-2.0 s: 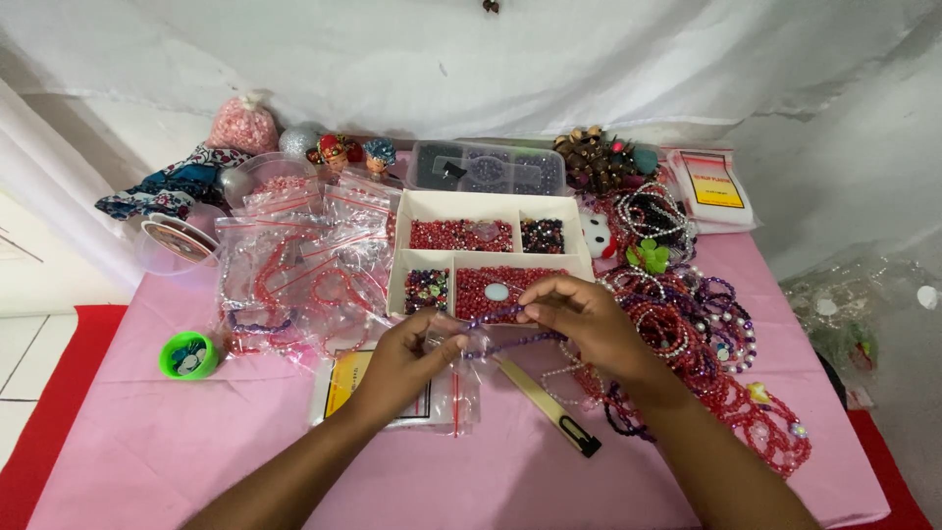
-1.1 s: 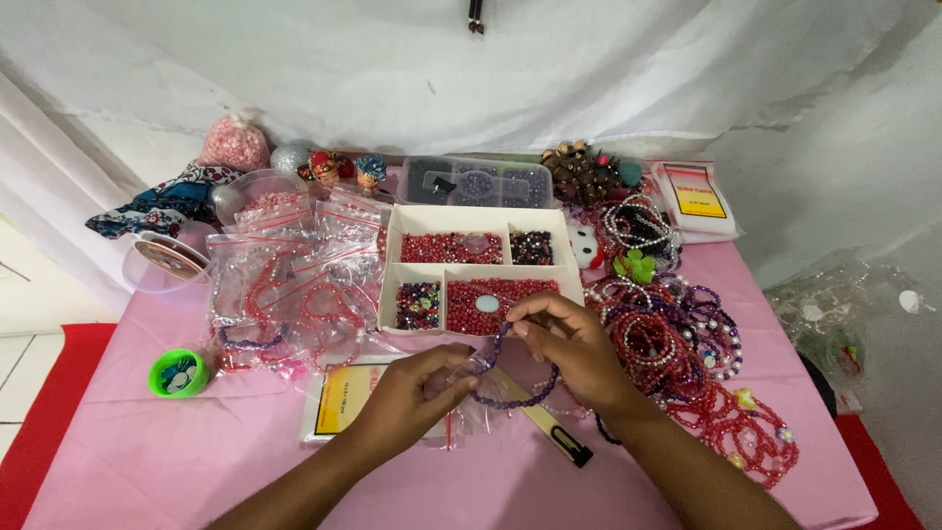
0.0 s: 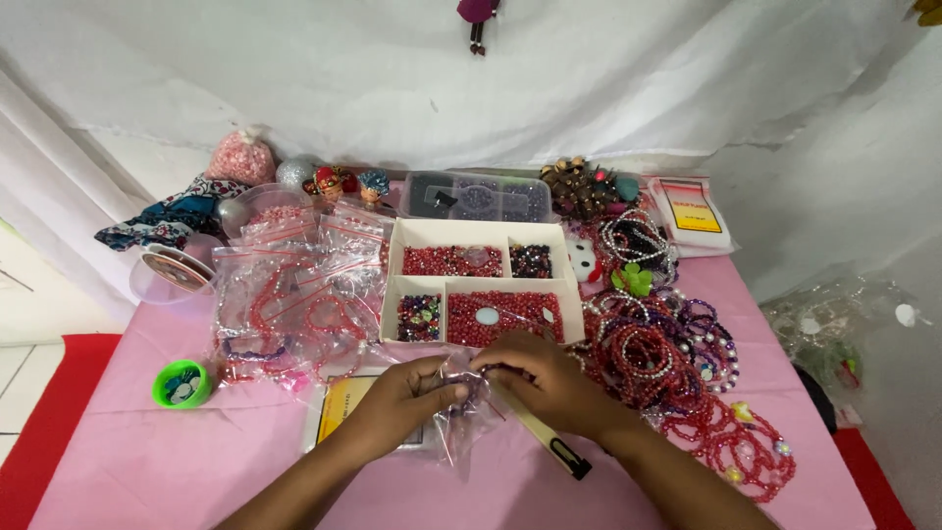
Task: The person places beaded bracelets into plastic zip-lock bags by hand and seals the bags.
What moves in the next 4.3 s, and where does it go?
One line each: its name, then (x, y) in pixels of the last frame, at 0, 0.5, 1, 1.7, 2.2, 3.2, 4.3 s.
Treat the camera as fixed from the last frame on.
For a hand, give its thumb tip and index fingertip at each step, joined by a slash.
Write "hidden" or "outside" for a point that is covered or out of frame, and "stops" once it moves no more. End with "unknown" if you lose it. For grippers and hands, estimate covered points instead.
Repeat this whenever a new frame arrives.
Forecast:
purple beaded bracelet: (468, 389) (466, 351) (460, 400) (458, 405) (450, 418) (479, 355) (476, 410)
clear zip-lock bag: (462, 415) (455, 381) (454, 424) (453, 417) (450, 413) (483, 345) (477, 404)
left hand: (465, 391)/(478, 378) (446, 357)/(449, 360) (471, 393)/(486, 370) (466, 381)/(479, 360) (458, 373)/(464, 345) (470, 408)/(469, 366) (450, 366)/(453, 358)
right hand: (490, 371)/(467, 367) (508, 340)/(502, 313) (490, 362)/(479, 365) (495, 365)/(478, 359) (474, 390)/(469, 376) (534, 325)/(527, 331) (494, 361)/(490, 367)

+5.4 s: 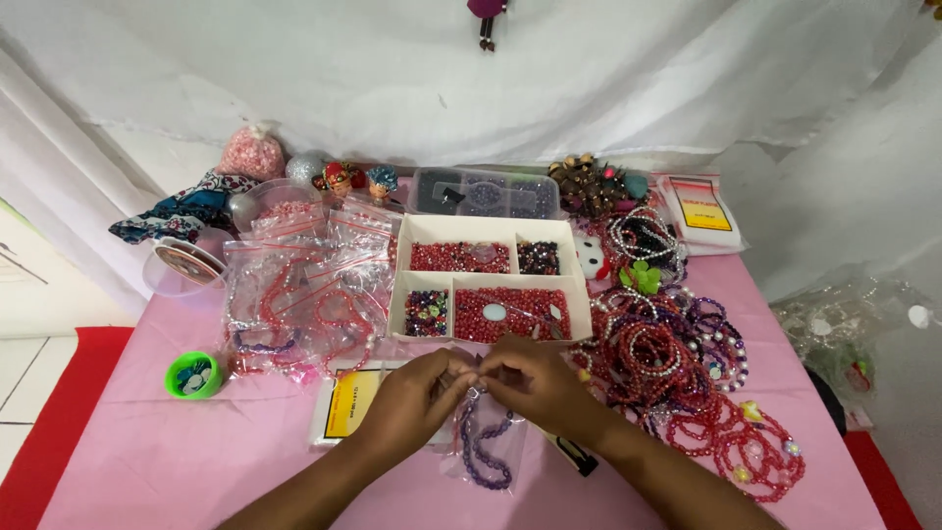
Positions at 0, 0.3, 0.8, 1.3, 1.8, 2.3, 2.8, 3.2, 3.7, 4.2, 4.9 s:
purple beaded bracelet: (484, 439) (487, 441) (493, 414) (482, 390) (494, 386) (410, 343) (339, 285) (354, 288) (343, 287) stops
clear zip-lock bag: (484, 433) (487, 435) (493, 408) (484, 386) (494, 377) (410, 334) (339, 285) stops
clear zip-lock bag: hidden hidden hidden hidden hidden (433, 426) (436, 428) (451, 432) (474, 349) (458, 345) (457, 343)
left hand: (472, 379)/(471, 375) (474, 377)/(471, 381) (463, 360)/(467, 362) (445, 340)/(447, 345) (461, 353)/(469, 352) (358, 311)/(376, 309) (276, 276)/(235, 238) (339, 297)/(324, 264) (446, 365)/(450, 317) (419, 330)/(407, 301) (465, 388)/(462, 385)
right hand: (479, 382)/(479, 380) (480, 379)/(485, 381) (502, 362)/(501, 366) (522, 342)/(515, 343) (515, 344)/(512, 338) (479, 406)/(454, 388) (453, 455)/(443, 413) (460, 421)/(451, 418) (509, 348)/(499, 364) (498, 357)/(503, 363) (479, 380)/(497, 388)

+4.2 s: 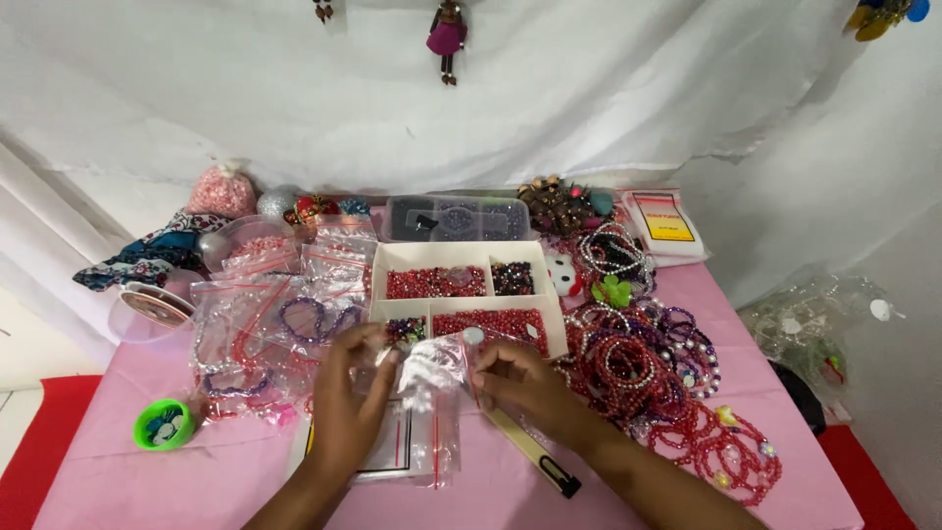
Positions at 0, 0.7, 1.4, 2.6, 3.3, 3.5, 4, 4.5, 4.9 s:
clear zip-lock bag: (434, 371) (433, 369) (425, 387) (443, 404) (443, 404) (443, 404) (442, 420) (459, 443) (459, 443)
white pearl bracelet with flower charms: (553, 408) (553, 408) (553, 408) (553, 408) (569, 414) (588, 400) (477, 403) (462, 422) (457, 432)
bunch of red beaded bracelets: (624, 368) (624, 368) (624, 368) (699, 310) (668, 359) stops
left hand: (393, 359)/(380, 330) (443, 414)/(440, 412) (394, 369)/(400, 344) (394, 362)/(384, 330) (401, 365)/(396, 333) (404, 371)/(402, 338) (448, 432)/(459, 390) (442, 413)/(450, 402) (448, 410)/(454, 408)
right hand: (474, 380)/(480, 386) (455, 405)/(475, 413) (553, 326)/(552, 311) (723, 310)/(711, 272) (577, 393)/(571, 376) (583, 385)/(580, 383) (484, 391)/(469, 393) (494, 406)/(484, 405) (478, 418)/(474, 434)

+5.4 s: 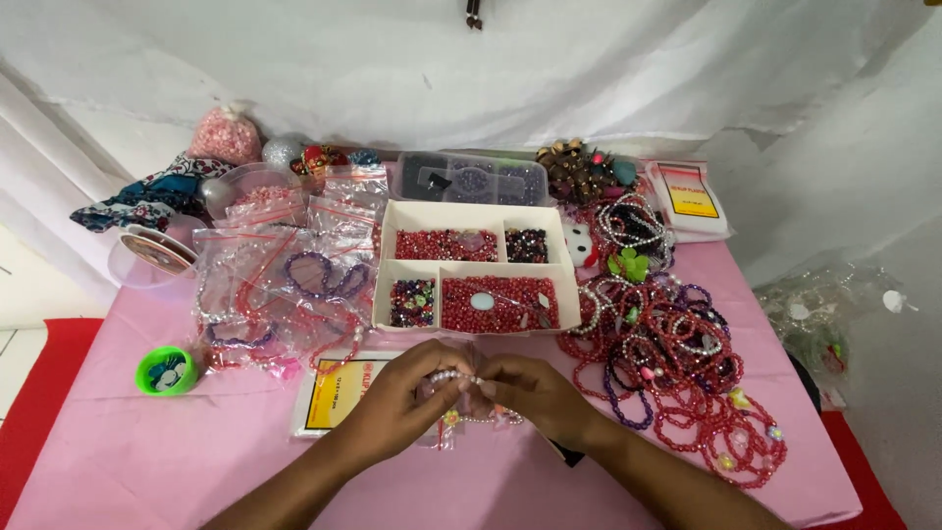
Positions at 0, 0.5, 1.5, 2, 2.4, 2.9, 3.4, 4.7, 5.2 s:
white pearl bracelet with flower charms: (468, 397) (470, 399) (470, 412) (472, 417) (477, 416) (477, 426) stops
right hand: (482, 388)/(469, 393) (482, 394)/(470, 397) (480, 394)/(475, 393) (477, 394)/(475, 392) (484, 382)/(474, 369) (479, 387)/(474, 385) (483, 388)/(478, 390) stops

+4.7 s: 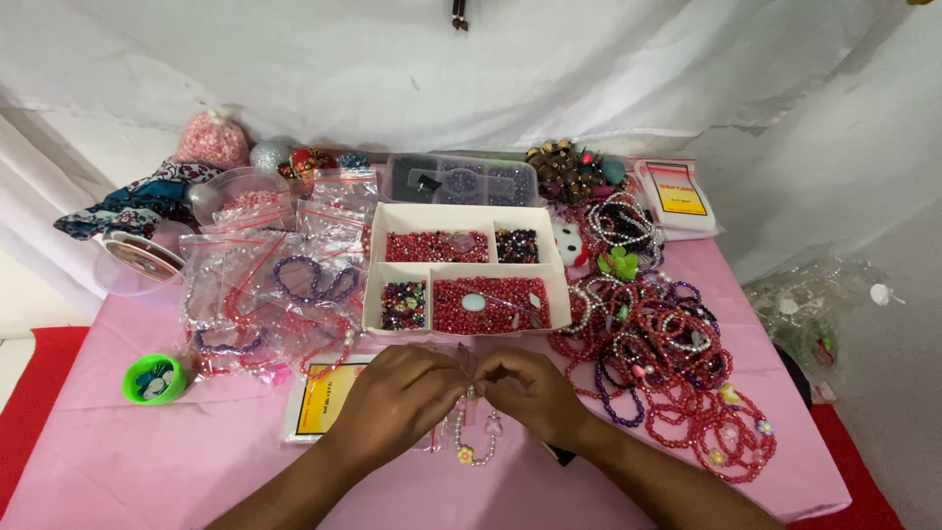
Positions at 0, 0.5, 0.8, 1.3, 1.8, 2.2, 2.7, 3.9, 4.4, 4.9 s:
white pearl bracelet with flower charms: (474, 428) (475, 426) (475, 429) (477, 431) (478, 433) (478, 433) (478, 431) (479, 432) (486, 407) (472, 360)
left hand: (463, 389)/(465, 378) (458, 381)/(455, 369) (462, 387)/(463, 370) (461, 386)/(458, 380) (462, 385)/(459, 373) (461, 385)/(458, 373) (459, 383)/(457, 371) (459, 385)/(457, 375) (471, 401)/(470, 374) (424, 356)/(427, 350)
right hand: (475, 383)/(474, 388) (475, 383)/(470, 389) (475, 384)/(472, 390) (475, 383)/(472, 389) (477, 388)/(470, 393) (475, 386)/(468, 390) (477, 391)/(468, 396) (485, 397)/(475, 401) (502, 353)/(503, 357) (530, 339)/(519, 336)

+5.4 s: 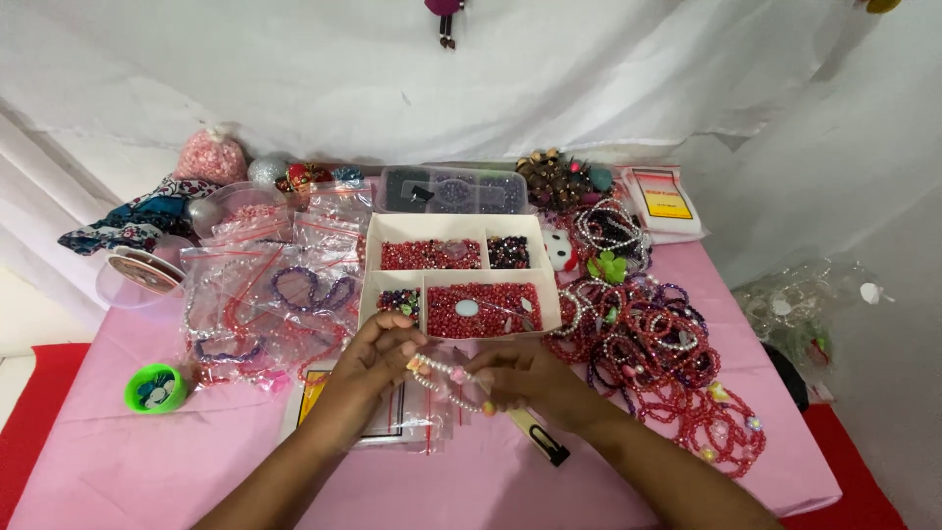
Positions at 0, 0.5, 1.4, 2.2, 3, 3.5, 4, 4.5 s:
clear zip-lock bag: (437, 405) (437, 405) hidden (434, 400) (423, 385) (418, 400) (422, 404) (419, 384)
white pearl bracelet with flower charms: (449, 383) (467, 363) (452, 399) (495, 344) (475, 354) (459, 377) (458, 390) (460, 368)
left hand: (411, 348)/(411, 329) (419, 353)/(425, 341) (450, 396)/(442, 364) (450, 451)/(452, 389) (436, 380)/(425, 380) (429, 374)/(433, 349) (445, 397)/(451, 391) (428, 374)/(444, 352)
right hand: (481, 378)/(469, 372) (510, 340)/(503, 355) (447, 448)/(434, 384) (502, 339)/(492, 342) (487, 362)/(477, 364) (473, 385)/(457, 382) (463, 403)/(447, 392) (482, 363)/(470, 355)

